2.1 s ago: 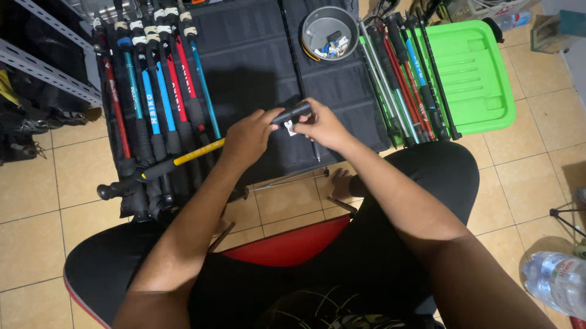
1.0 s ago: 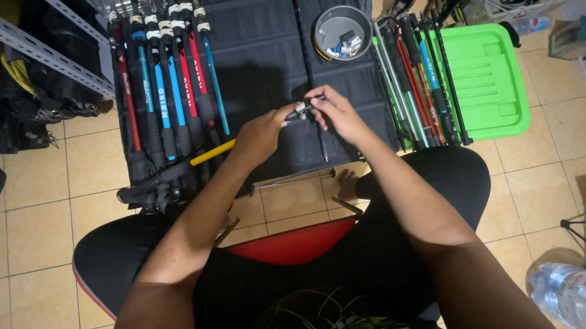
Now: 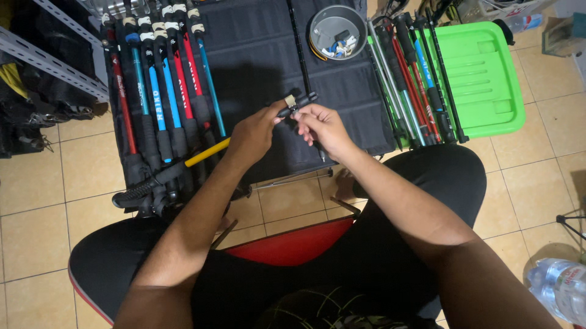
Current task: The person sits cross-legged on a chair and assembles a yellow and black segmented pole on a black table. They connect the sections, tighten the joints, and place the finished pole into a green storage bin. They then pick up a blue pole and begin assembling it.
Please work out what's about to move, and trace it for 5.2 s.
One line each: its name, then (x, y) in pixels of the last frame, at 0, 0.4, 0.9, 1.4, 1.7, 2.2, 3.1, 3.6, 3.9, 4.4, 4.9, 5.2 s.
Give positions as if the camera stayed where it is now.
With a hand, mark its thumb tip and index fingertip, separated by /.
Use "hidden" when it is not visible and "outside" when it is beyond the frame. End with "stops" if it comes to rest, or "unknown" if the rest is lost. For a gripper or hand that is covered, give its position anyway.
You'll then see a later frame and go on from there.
yellow pole section with black grip: (209, 153) (208, 153) (208, 152) (209, 156) (209, 156) (202, 145) (192, 134) (191, 132) (181, 132) (178, 129) (183, 129) (184, 136)
black inner pole section with clamp: (309, 98) (308, 97) (308, 98) (313, 103) (312, 106) (326, 104) (349, 102) (362, 101) (369, 89) (379, 91) (385, 94) (378, 101)
small white lock lever: (290, 101) (290, 101) (289, 101) (291, 105) (291, 106) (297, 124) (294, 129) (293, 127) (286, 121) stops
left hand: (276, 117)/(288, 100) (277, 116)/(288, 102) (274, 116)/(288, 103) (279, 122)/(285, 107) (279, 125)/(286, 109) (279, 126)/(291, 112) (273, 121)/(289, 114) (273, 119)/(288, 112) (267, 113)/(282, 108) (262, 113)/(279, 109) (268, 116)/(282, 114) (266, 118)/(279, 115)
right hand: (297, 115)/(295, 116) (298, 118)/(296, 117) (298, 114)/(298, 114) (307, 106)/(305, 99) (309, 110)/(307, 92) (306, 117)/(301, 106) (301, 121)/(304, 115) (301, 119)/(301, 112) (308, 113)/(313, 105) (309, 114)/(310, 105) (314, 114)/(317, 113) (320, 106)/(324, 105)

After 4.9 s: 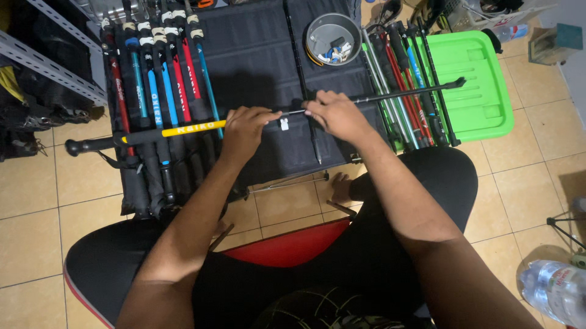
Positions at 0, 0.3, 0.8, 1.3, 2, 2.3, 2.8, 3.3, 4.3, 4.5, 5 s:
yellow pole section with black grip: (182, 130) (183, 137) (195, 138) (195, 138) (195, 139) (194, 139) (195, 139) (195, 139) (198, 137) (198, 137) (203, 141)
black inner pole section with clamp: (379, 97) (373, 104) (364, 106) (359, 122) (293, 49) (294, 73) (294, 82) (296, 83) (301, 79) stops
small white lock lever: (284, 124) (281, 123) (291, 141) (290, 138) (290, 139) (290, 139) (290, 140) (290, 140) (292, 137) (298, 130) (301, 120)
left hand: (265, 118)/(279, 116) (263, 120)/(276, 117) (277, 135)/(284, 120) (269, 112)/(267, 101) (266, 128)/(268, 112) (267, 139)/(272, 125) (267, 135)/(271, 126) (266, 133)/(271, 125) (266, 133)/(274, 124) (271, 129)/(281, 116) (274, 122)/(285, 102)
right hand: (310, 116)/(313, 115) (316, 108)/(320, 107) (302, 114)/(299, 107) (297, 118)/(293, 108) (316, 97)/(315, 91) (311, 105)/(307, 105) (297, 116)/(305, 110) (302, 125)/(307, 113) (298, 117)/(303, 108) (297, 117)/(294, 110) (298, 111)/(293, 109)

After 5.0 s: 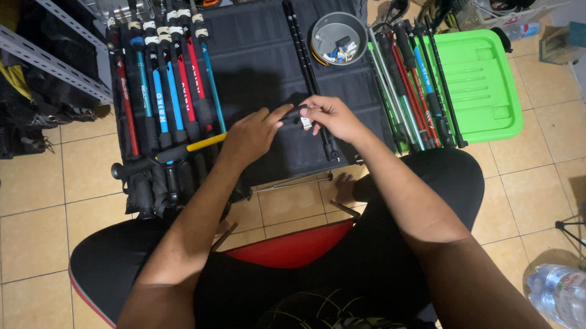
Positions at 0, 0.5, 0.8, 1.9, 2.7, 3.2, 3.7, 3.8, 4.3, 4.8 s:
yellow pole section with black grip: (207, 143) (205, 138) (207, 137) (206, 135) (206, 172) (213, 161) stops
small white lock lever: (306, 122) (298, 112) (296, 106) (293, 105) (292, 120) (294, 109) stops
left hand: (279, 123)/(289, 104) (274, 121)/(283, 104) (276, 119)/(288, 97) (270, 121)/(289, 103) (266, 139)/(287, 119) (268, 137)/(290, 113) (271, 141)/(292, 115) (271, 140)/(292, 116) (274, 136)/(293, 114) (278, 133)/(293, 115)
right hand: (303, 113)/(298, 110) (308, 116)/(299, 107) (300, 113)/(298, 112) (302, 128)/(298, 120) (300, 125)/(295, 134) (299, 123)/(300, 125) stops

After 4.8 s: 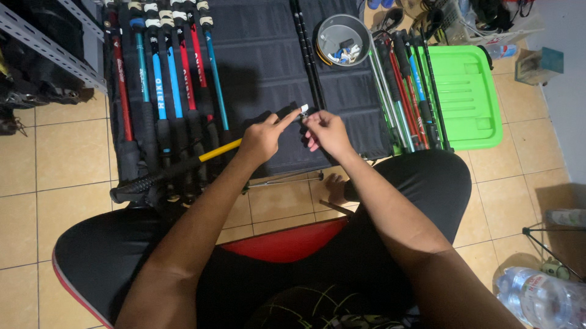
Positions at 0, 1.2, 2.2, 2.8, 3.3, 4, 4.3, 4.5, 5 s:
right hand: (305, 122)/(306, 123) (306, 123)/(303, 124) (307, 122)/(304, 126) (304, 118)/(308, 116) (304, 117)/(309, 110) (302, 121)/(310, 106) stops

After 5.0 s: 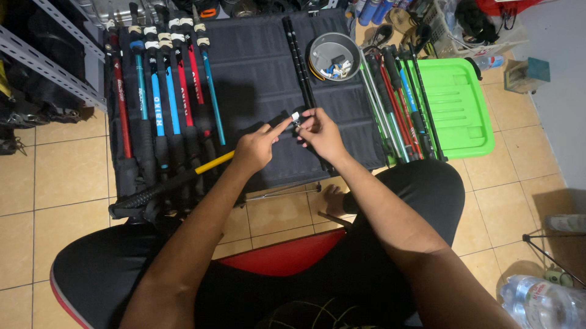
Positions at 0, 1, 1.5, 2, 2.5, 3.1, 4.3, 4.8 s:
right hand: (299, 132)/(302, 117) (297, 133)/(302, 119) (295, 134)/(302, 118) (295, 135)/(302, 119) (294, 133)/(301, 118) (299, 130)/(298, 119) (327, 116)/(328, 110) (343, 76)/(341, 71)

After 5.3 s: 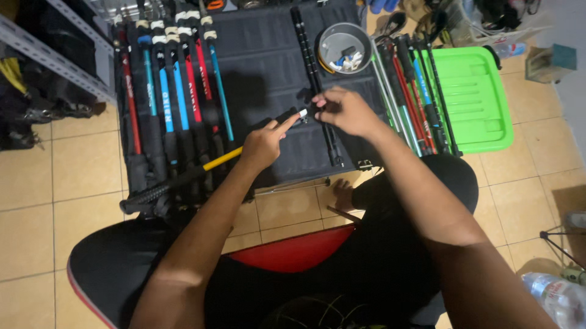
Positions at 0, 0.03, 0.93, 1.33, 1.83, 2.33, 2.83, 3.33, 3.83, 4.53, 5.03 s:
yellow pole section with black grip: (219, 161) (218, 161) (220, 161) (219, 161) (219, 160) (215, 147) (212, 150) (208, 135) (269, 64) (303, 77) (297, 82)
small white lock lever: (303, 113) (302, 113) (302, 110) (347, 57) (349, 54) hidden hidden hidden hidden hidden hidden
left hand: (283, 135)/(298, 116) (283, 135)/(298, 116) (284, 135)/(298, 120) (284, 136)/(298, 121) (274, 140)/(297, 121) (290, 139)/(308, 133) (287, 133)/(307, 123) (287, 135)/(301, 131) (283, 123)/(279, 94) (288, 142)/(292, 130) (290, 124)/(291, 120)
right hand: (317, 114)/(316, 102) (315, 119)/(313, 105) (304, 113)/(302, 108) (349, 64)/(348, 61) (354, 62)/(351, 61) (309, 139)/(309, 131) (308, 129)/(307, 121) (307, 139)/(309, 133) (302, 127)/(312, 129) (314, 141)/(325, 151) (352, 95)/(358, 99)

